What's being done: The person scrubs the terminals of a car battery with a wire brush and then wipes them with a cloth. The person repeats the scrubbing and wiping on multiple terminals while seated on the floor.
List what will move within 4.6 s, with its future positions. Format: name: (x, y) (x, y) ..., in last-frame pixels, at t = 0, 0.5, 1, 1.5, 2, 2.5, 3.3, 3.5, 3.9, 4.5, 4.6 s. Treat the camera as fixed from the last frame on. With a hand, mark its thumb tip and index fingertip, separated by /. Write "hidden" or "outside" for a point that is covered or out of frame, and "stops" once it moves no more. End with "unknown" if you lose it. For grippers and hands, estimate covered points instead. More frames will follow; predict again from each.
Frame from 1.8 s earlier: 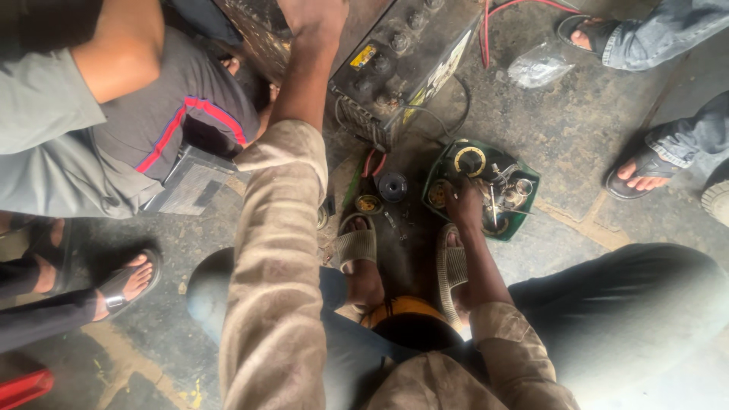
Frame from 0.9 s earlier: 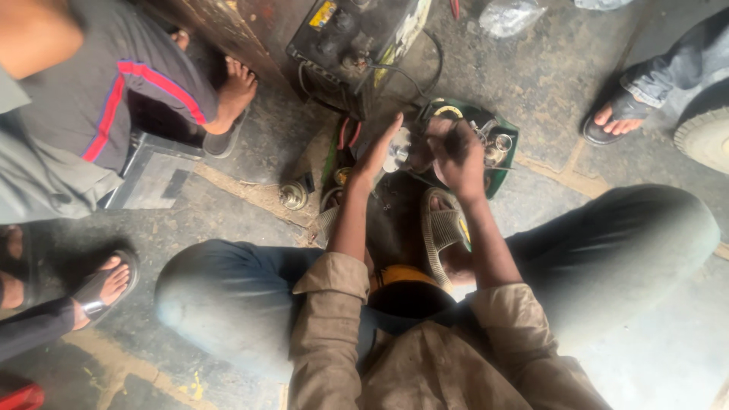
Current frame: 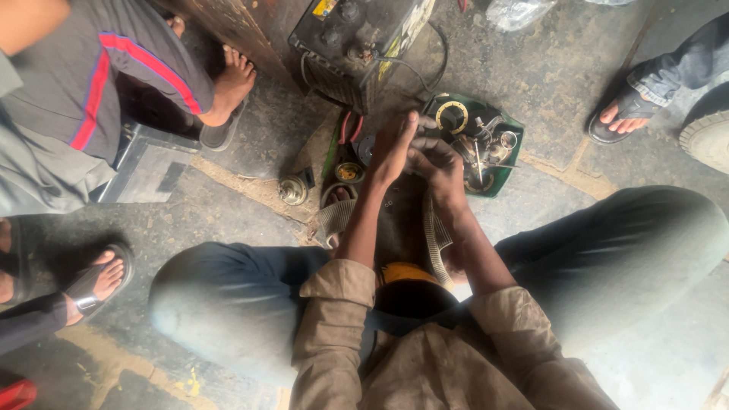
silver metal disc: hidden hidden hidden hidden hidden (433, 123) (409, 140) (409, 140) (410, 141) (413, 141) (412, 135)
left hand: (410, 115)/(428, 122) (421, 131)/(438, 137) (426, 128)/(440, 138) (425, 116)/(440, 126) (434, 106)/(443, 118) (418, 94)/(441, 119) (406, 117)/(423, 126) (403, 122)/(420, 129) (417, 123)/(430, 129) (396, 117)/(422, 123) (399, 115)/(424, 123)
right hand: (411, 153)/(411, 142) (413, 157)/(405, 172) (412, 163)/(411, 159) (419, 169)/(426, 162) (419, 160)/(423, 158) (423, 156)/(426, 164) (408, 151)/(411, 154) (410, 169)/(415, 162) (410, 166)/(418, 159) (411, 155)/(409, 160) (414, 154)/(411, 157)

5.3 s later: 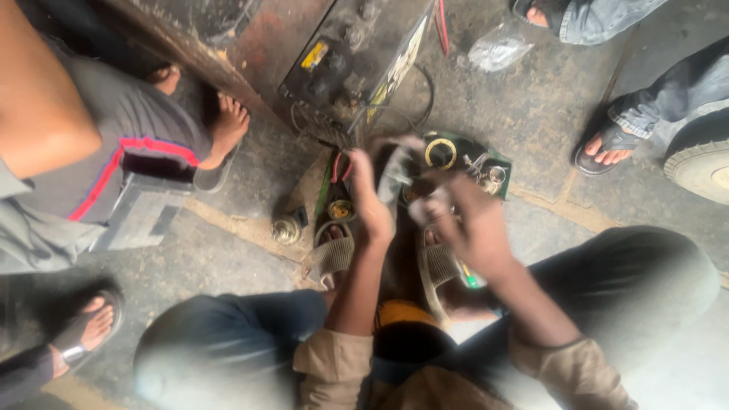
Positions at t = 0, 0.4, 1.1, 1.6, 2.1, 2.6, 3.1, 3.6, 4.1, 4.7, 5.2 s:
silver metal disc: (394, 174) (419, 183) (378, 163) (400, 174) (389, 163) (372, 156) (360, 117) (414, 32) (379, 45) (382, 46) (381, 53)
reddish-brown sandpaper piece: (426, 208) (431, 200) (462, 165) (470, 163) (426, 142) (393, 52) (389, 45) (389, 51) (385, 60) (381, 69) hidden
left hand: (360, 158)/(421, 150) (388, 162)/(444, 169) (331, 137)/(385, 125) (402, 168)/(402, 144) (409, 158)/(407, 153) (378, 146)/(373, 138) (349, 104)/(349, 102) (380, 84)/(368, 58) (391, 98)/(383, 65) (396, 100)/(389, 61) (392, 106)/(381, 71)
right hand: (436, 197)/(440, 183) (418, 197)/(424, 206) (523, 150)/(433, 159) (524, 141)/(443, 162) (456, 147)/(419, 162) (396, 61)/(396, 59) (397, 61)/(385, 76) (404, 55)/(397, 29) (390, 62)/(377, 32) (385, 66)/(388, 40) (368, 72)/(364, 48)

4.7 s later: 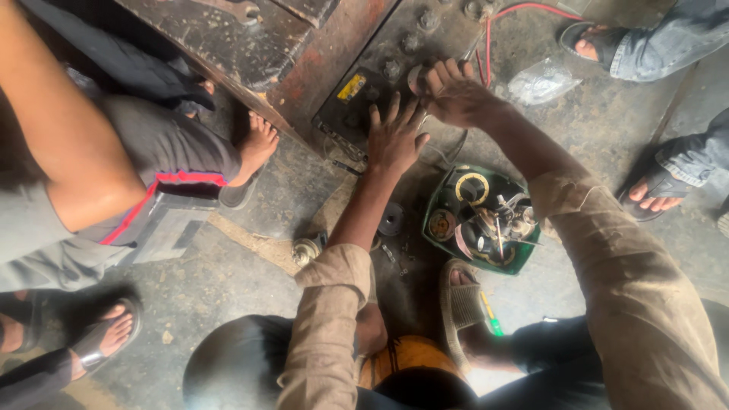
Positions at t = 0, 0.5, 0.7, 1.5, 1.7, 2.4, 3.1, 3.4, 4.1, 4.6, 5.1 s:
silver metal disc: (421, 80) (420, 87) (417, 97) (422, 96) (426, 100) (428, 87) (418, 96) (424, 86) (411, 95) (428, 80) (422, 79)
left hand: (431, 136)/(427, 96) (426, 142)/(419, 105) (426, 146)/(417, 112) (416, 151)/(420, 113) (412, 156)/(419, 115) (405, 164)/(421, 115) (406, 168)/(421, 117) (407, 166)/(421, 117) (406, 166)/(422, 117) (408, 166)/(423, 109) (408, 170)/(422, 116)
right hand: (423, 101)/(428, 73) (405, 106)/(402, 80) (403, 109)/(403, 83) (411, 113)/(426, 83) (425, 122)/(423, 90) (419, 115)/(433, 93) (413, 113)/(425, 86) (413, 109)/(426, 85) (410, 103)/(422, 75) (426, 87)/(444, 59) (413, 109)/(425, 86)

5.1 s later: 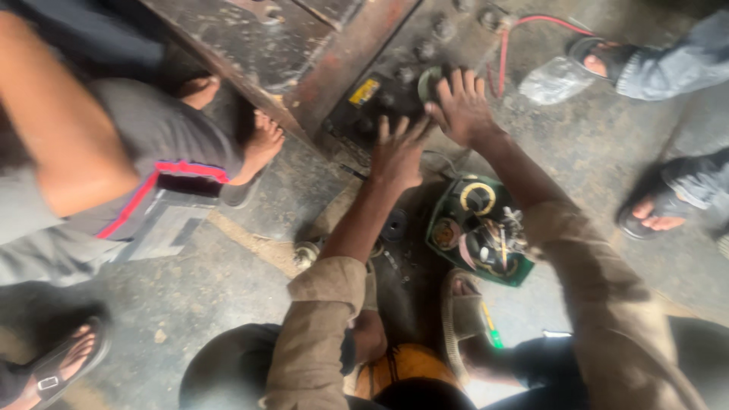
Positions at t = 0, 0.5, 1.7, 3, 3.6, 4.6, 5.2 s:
silver metal disc: (433, 85) (439, 83) (477, 74) (443, 86) (428, 102) (466, 63) (516, 159)
reddish-brown sandpaper piece: hidden hidden (444, 101) (427, 119) hidden (442, 101) (439, 109)
left hand: (414, 176)/(431, 122) (417, 174)/(437, 115) (418, 177)/(433, 116) (422, 174)/(435, 116) (422, 177)/(435, 119) (420, 175)/(433, 114) (438, 150)/(431, 104)
right hand: (423, 116)/(436, 93) (429, 107)/(445, 89) (509, 59)/(470, 58) (427, 113)/(432, 82) (427, 110)/(432, 74) (457, 74)/(467, 45) (576, 156)/(509, 140)

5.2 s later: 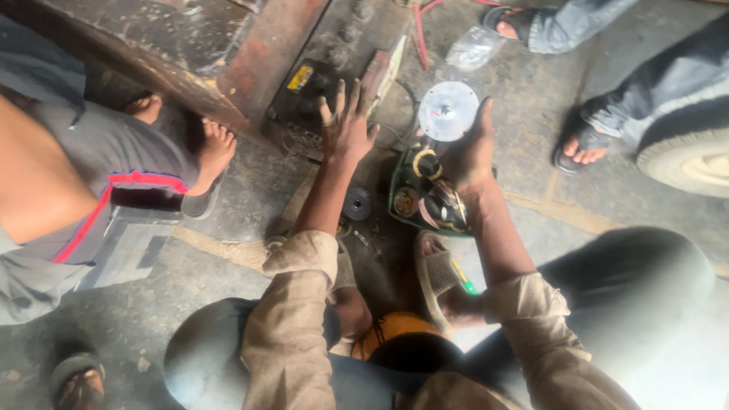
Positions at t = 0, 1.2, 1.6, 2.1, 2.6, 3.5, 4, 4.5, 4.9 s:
silver metal disc: (448, 110) (415, 231) (429, 207) (431, 208) (431, 208) (431, 208) hidden hidden hidden
round black metal housing: (357, 203) (357, 203) (357, 203) (354, 198) (362, 198) (358, 213) (349, 207) (346, 187) (376, 191)
dark grey cloth: hidden hidden hidden hidden hidden hidden hidden outside (490, 288)
left hand: (382, 121)/(367, 80) (329, 208)/(312, 213) (333, 221)/(316, 220) (357, 218)/(359, 179) (374, 195)/(362, 180) (350, 192)/(356, 191) (332, 198)/(345, 189) (324, 184)/(339, 164) (343, 190)/(367, 170)
right hand: (496, 97)/(439, 97) (406, 223)/(401, 216) (428, 199)/(430, 177) (473, 174)/(473, 180) (714, 276)/(704, 270) (574, 179)/(568, 170) (395, 14)/outside outside (521, 241)/(492, 240)

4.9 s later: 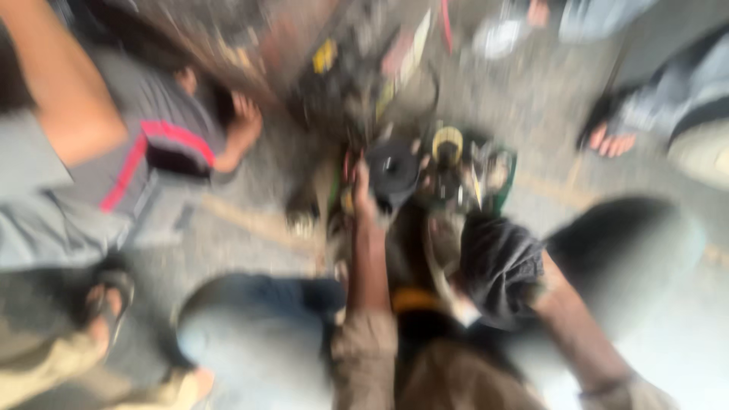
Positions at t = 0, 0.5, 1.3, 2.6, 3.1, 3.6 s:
round black metal housing: (391, 166) (403, 187) (426, 172) (435, 188) (441, 186) (422, 177)
dark grey cloth: (499, 268) (474, 237) (429, 213) (506, 216) (487, 227) (524, 206)
left hand: (359, 165)/(384, 148) (373, 184)/(380, 177) (406, 171)/(442, 151) (423, 175)/(451, 151) (456, 197)/(466, 156) (427, 177)/(434, 145)
right hand: (532, 223)/(504, 221) (494, 244)/(471, 238) (428, 243)/(440, 251) (508, 230)/(503, 213) (517, 224)/(502, 239) (565, 191)/(541, 198)

